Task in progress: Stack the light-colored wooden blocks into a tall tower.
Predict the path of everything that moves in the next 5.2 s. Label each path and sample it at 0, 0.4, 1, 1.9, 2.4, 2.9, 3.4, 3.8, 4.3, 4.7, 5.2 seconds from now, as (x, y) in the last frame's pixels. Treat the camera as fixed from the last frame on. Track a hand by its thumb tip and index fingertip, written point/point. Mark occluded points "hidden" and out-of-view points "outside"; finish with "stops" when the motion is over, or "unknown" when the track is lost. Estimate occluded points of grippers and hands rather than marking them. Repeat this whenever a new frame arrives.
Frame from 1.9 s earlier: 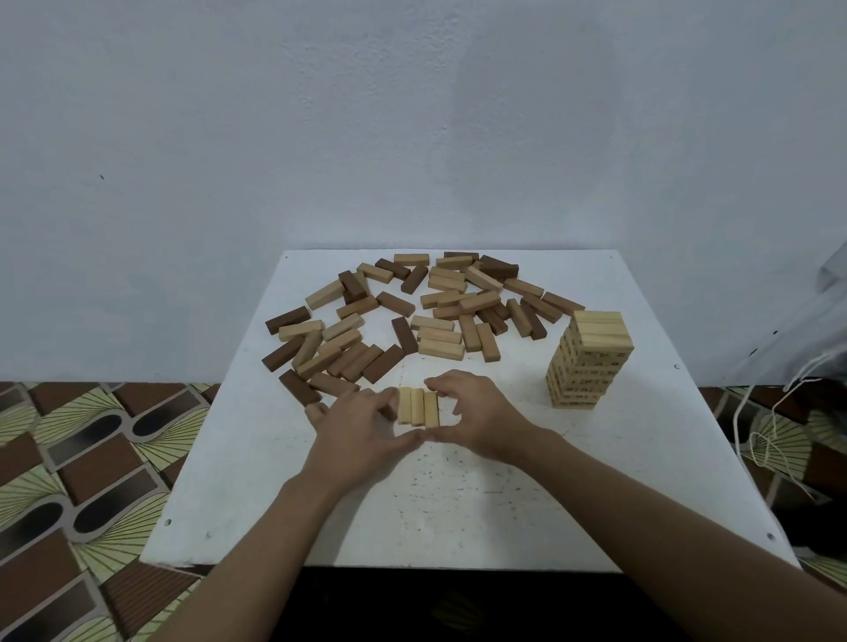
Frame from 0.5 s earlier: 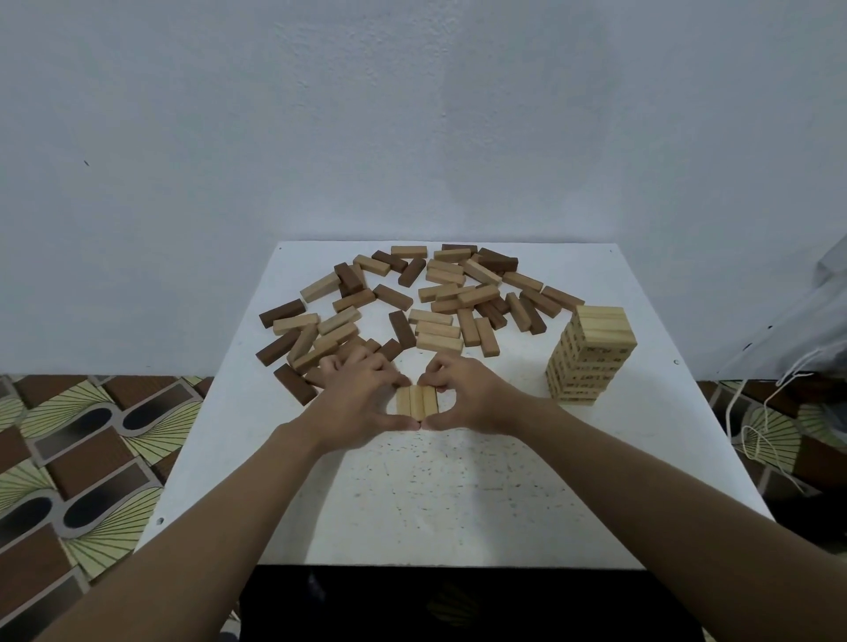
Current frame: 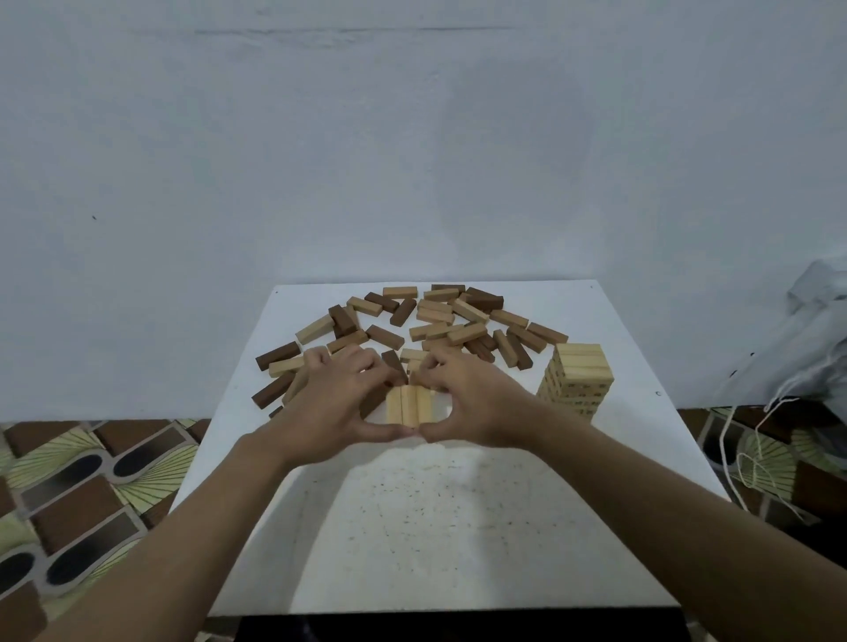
row of three light wooden blocks: (409, 405) (490, 339) (588, 334) (587, 352) stops
left hand: (417, 429)/(405, 389) (506, 370)/(493, 326) (603, 350)/(579, 316) (611, 370)/(599, 329) (600, 382)/(574, 331) (584, 384)/(571, 344) (600, 374)/(583, 335) (595, 370)/(580, 337) (587, 386)/(572, 342) (581, 380)/(572, 345) (587, 381)/(578, 339)
right hand: (410, 427)/(403, 382) (491, 370)/(479, 317) (597, 355)/(582, 317) (597, 375)/(579, 329) (611, 381)/(595, 330) (612, 378)/(597, 338) (604, 374)/(590, 339) stops

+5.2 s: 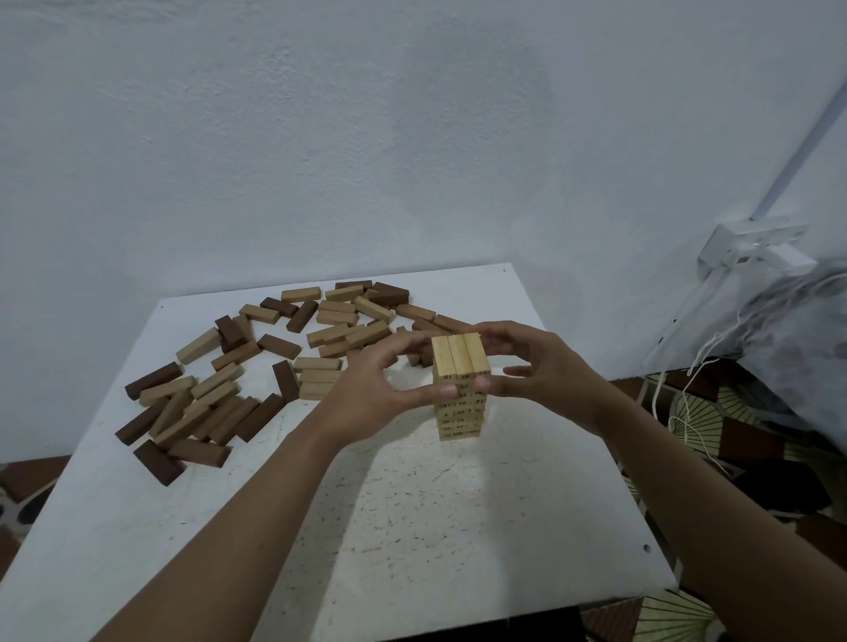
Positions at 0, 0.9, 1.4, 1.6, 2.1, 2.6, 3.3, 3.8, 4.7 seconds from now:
left hand: (452, 385)/(449, 338) (420, 367)/(442, 349) (415, 374)/(435, 354) (410, 376)/(426, 365) (429, 383)/(444, 379) (434, 390)/(477, 394) (437, 404)/(477, 397) (432, 390)/(462, 384) (431, 390)/(464, 384)
right hand: (471, 378)/(466, 333) (509, 353)/(462, 338) (502, 354)/(460, 348) (502, 362)/(468, 350) (498, 380)/(466, 385) (497, 385)/(463, 380) (497, 394)/(467, 385) (501, 383)/(464, 382) (501, 382)/(465, 393)

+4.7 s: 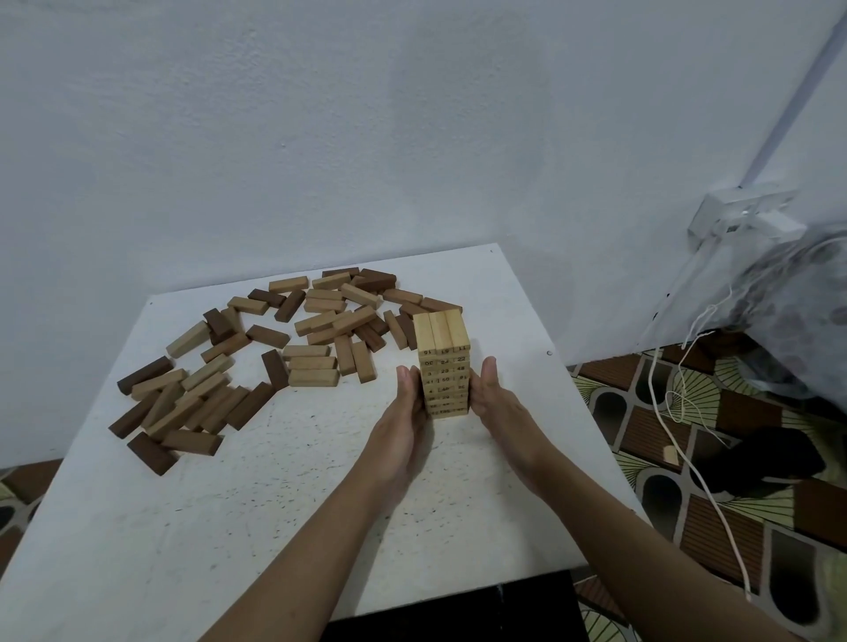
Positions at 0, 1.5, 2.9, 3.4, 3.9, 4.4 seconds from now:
left hand: (412, 368)/(448, 362) (391, 328)/(409, 303) (389, 325)/(396, 301) (280, 329)/(302, 329) (406, 428)/(392, 380) (438, 419)/(430, 375)
right hand: (482, 356)/(447, 369) (480, 329)/(458, 314) (488, 326)/(465, 313) (449, 272)/(432, 276) (515, 356)/(491, 339) (462, 421)/(461, 371)

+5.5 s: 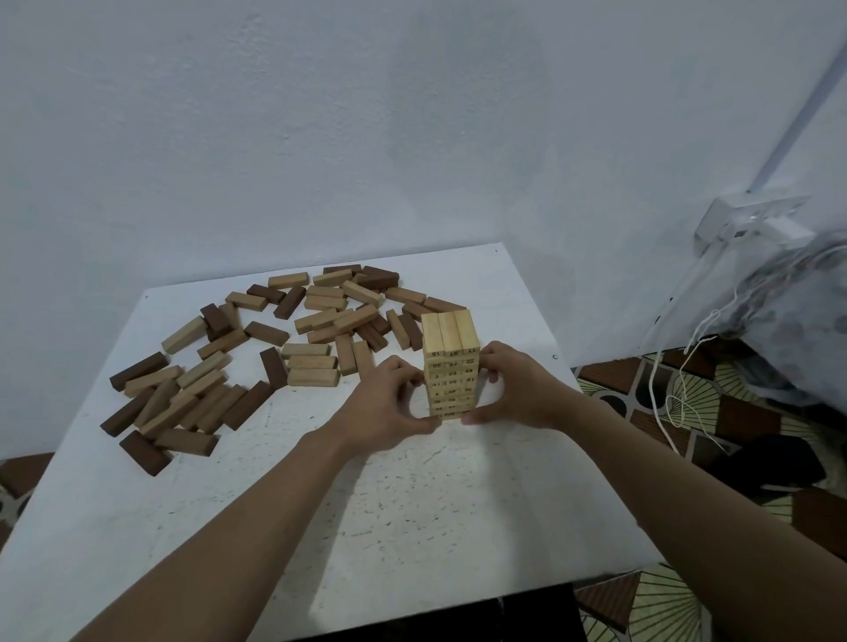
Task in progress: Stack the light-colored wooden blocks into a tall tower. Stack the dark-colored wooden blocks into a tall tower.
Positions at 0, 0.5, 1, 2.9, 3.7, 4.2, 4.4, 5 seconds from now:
row of three light wooden blocks: (450, 332) (460, 321) (469, 307) stops
tower of light wooden blocks: (451, 380) (460, 370) (469, 354) (473, 341) stops
pile of brown wooden blocks: (281, 340) (281, 340) (281, 340) (268, 338) (281, 329) (268, 328) (259, 326) (273, 332)
left hand: (442, 417)/(435, 377) (451, 406)/(443, 368) (459, 389)/(455, 353) (217, 382)/(219, 349) (259, 338)/(259, 321) (276, 368)/(289, 341) (229, 338)/(240, 318) (259, 284)/(265, 270)
right hand: (461, 417)/(457, 373) (468, 404)/(465, 365) (475, 389)/(473, 351) (350, 313)/(374, 295) (362, 310)/(383, 299) (342, 313)/(355, 300) (315, 304)/(314, 312) (332, 260)/(342, 263)

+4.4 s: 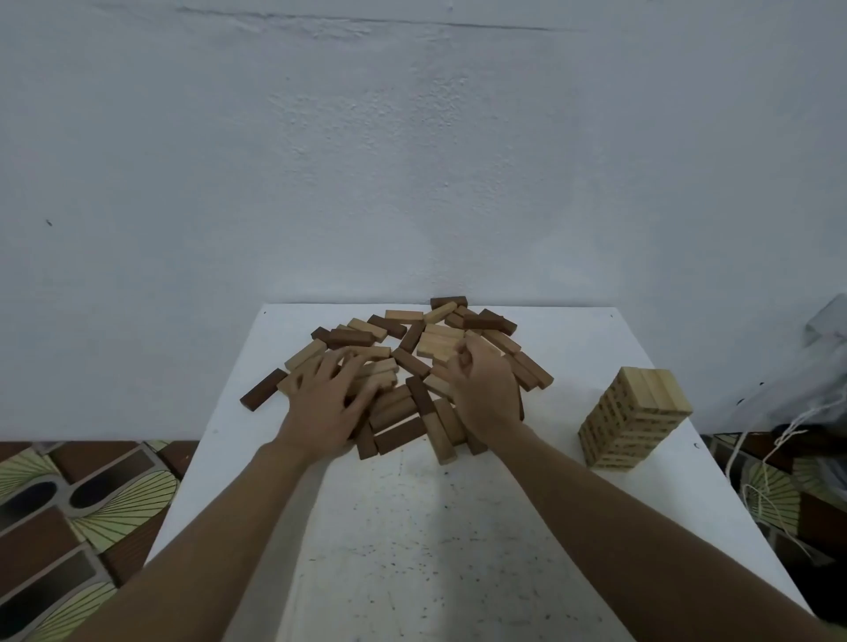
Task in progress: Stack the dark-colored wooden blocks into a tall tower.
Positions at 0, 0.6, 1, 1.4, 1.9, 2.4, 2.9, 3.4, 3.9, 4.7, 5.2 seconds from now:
tan wooden block: (441, 312) (441, 312) (441, 312) (431, 318) (407, 314) (393, 326) (381, 330) (414, 455) (425, 485) (429, 500) (431, 499)
dark brown wooden block: (449, 302) (449, 302) (447, 304) (446, 307) (441, 308) (436, 310) (439, 321) (471, 450) (475, 479) (461, 487) (457, 481)
left hand: (372, 378)/(375, 355) (388, 321)/(391, 306) (430, 314)/(429, 316) (428, 313)/(422, 329) (389, 303)/(389, 319) (373, 319)/(376, 335) (359, 324)/(372, 340) (393, 460)/(407, 481) (417, 500)/(417, 525) (448, 534)/(430, 485) (447, 527)/(438, 483)
right hand: (458, 354)/(455, 362) (458, 305)/(462, 308) (451, 297)/(455, 294) (445, 300)/(452, 303) (441, 299)/(439, 310) (429, 314)/(440, 330) (444, 328)/(431, 349) (485, 475)/(466, 466) (498, 511)/(484, 487) (467, 524)/(458, 480) (465, 502)/(459, 458)

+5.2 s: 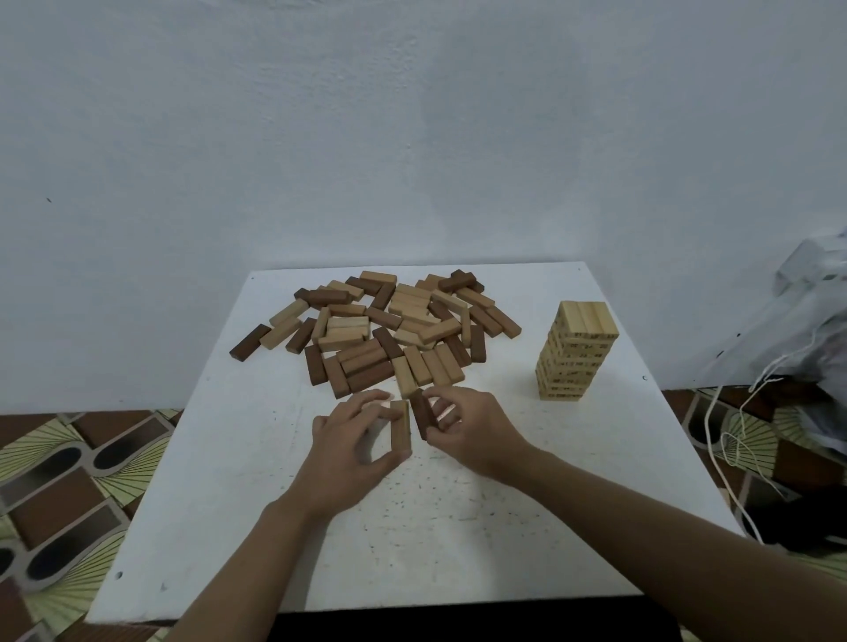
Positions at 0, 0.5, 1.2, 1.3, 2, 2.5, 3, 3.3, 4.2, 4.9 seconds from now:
tan wooden block: (400, 429) (402, 423) (397, 424) (394, 424) (380, 418) (382, 419) (368, 420) (336, 402) (299, 417) (300, 418)
dark brown wooden block: (423, 414) (419, 416) (414, 419) (412, 420) (397, 416) (399, 418) (385, 419) (353, 403) (318, 417) (317, 416)
tan wooden block: (405, 375) (405, 375) (405, 375) (405, 375) (412, 407) (416, 416) (403, 418) (371, 402) (336, 417) (335, 416)
left hand: (409, 447)/(402, 412) (420, 439)/(405, 389) (416, 448)/(403, 391) (414, 450)/(402, 393) (393, 446)/(390, 389) (396, 446)/(392, 388) (383, 446)/(388, 393) (350, 431)/(358, 378) (317, 448)/(329, 383) (436, 406)/(432, 368)
right hand: (425, 425)/(421, 390) (420, 435)/(426, 407) (419, 436)/(421, 411) (427, 405)/(420, 393) (415, 434)/(408, 423) (406, 445)/(402, 398) (391, 446)/(388, 404) (358, 431)/(354, 399) (317, 443)/(320, 384) (454, 406)/(444, 372)

